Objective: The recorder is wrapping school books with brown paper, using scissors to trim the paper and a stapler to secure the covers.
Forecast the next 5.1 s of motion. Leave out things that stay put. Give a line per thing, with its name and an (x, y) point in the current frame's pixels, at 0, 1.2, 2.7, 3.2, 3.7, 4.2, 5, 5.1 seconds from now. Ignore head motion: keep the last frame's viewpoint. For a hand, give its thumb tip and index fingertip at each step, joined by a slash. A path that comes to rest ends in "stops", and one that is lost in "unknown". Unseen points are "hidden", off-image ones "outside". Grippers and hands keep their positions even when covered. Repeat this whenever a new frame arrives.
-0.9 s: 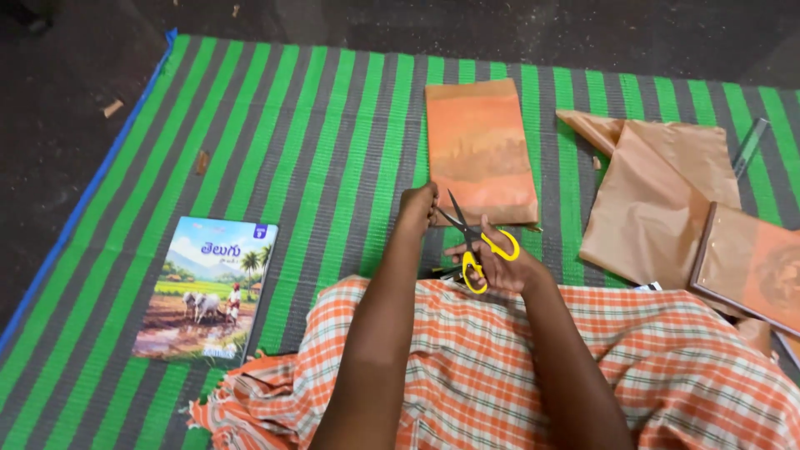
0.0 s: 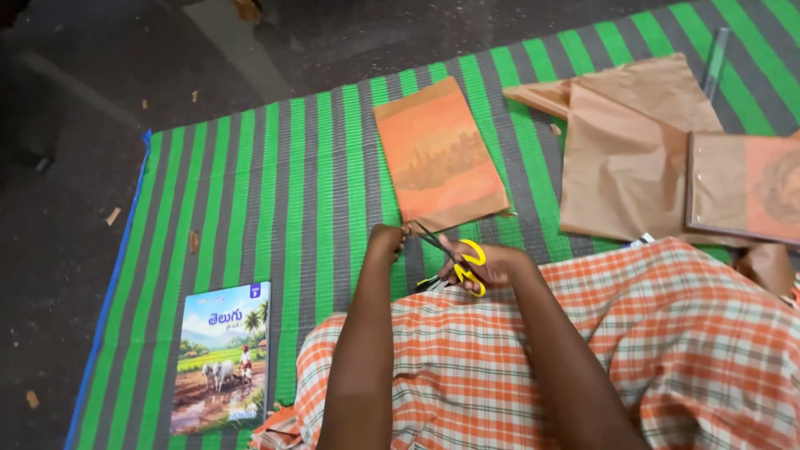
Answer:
yellow-handled scissors: (455, 257) (435, 245) (451, 236) (452, 242) (457, 243) (457, 244) (516, 157) (520, 164)
orange book wrapped in brown paper: (440, 156) (443, 161) (432, 165) (442, 166) (452, 167) (458, 171) (449, 164) (448, 167)
left hand: (409, 226)/(404, 237) (416, 225)/(414, 233) (411, 241)/(409, 252) (417, 249)/(415, 257) (423, 247)/(416, 254) (440, 257)/(439, 259) (423, 208)/(425, 204) (420, 200)/(424, 202)
right hand: (443, 236)/(444, 276) (427, 229)/(414, 256) (433, 238)/(438, 254) (436, 244)/(443, 257) (434, 234)/(443, 259) (435, 239)/(452, 263) (511, 172)/(522, 166) (504, 179)/(515, 174)

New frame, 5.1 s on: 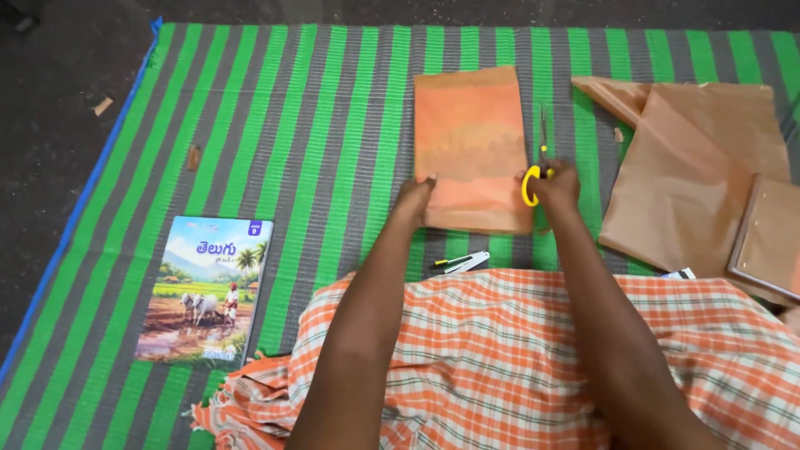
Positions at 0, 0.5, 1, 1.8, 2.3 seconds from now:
yellow-handled scissors: (541, 165) (581, 140) (553, 166) (558, 173) (524, 167)
orange book wrapped in brown paper: (471, 150) (446, 145) (444, 134) (469, 143) (462, 123)
left hand: (430, 177)/(432, 180) (512, 238)/(514, 247) (371, 159)/(340, 130) (426, 164)/(390, 132) (432, 176)/(406, 160)
right hand: (522, 177)/(533, 174) (561, 137)/(563, 141) (550, 178)/(565, 162) (539, 178)/(552, 180) (507, 168)/(526, 156)

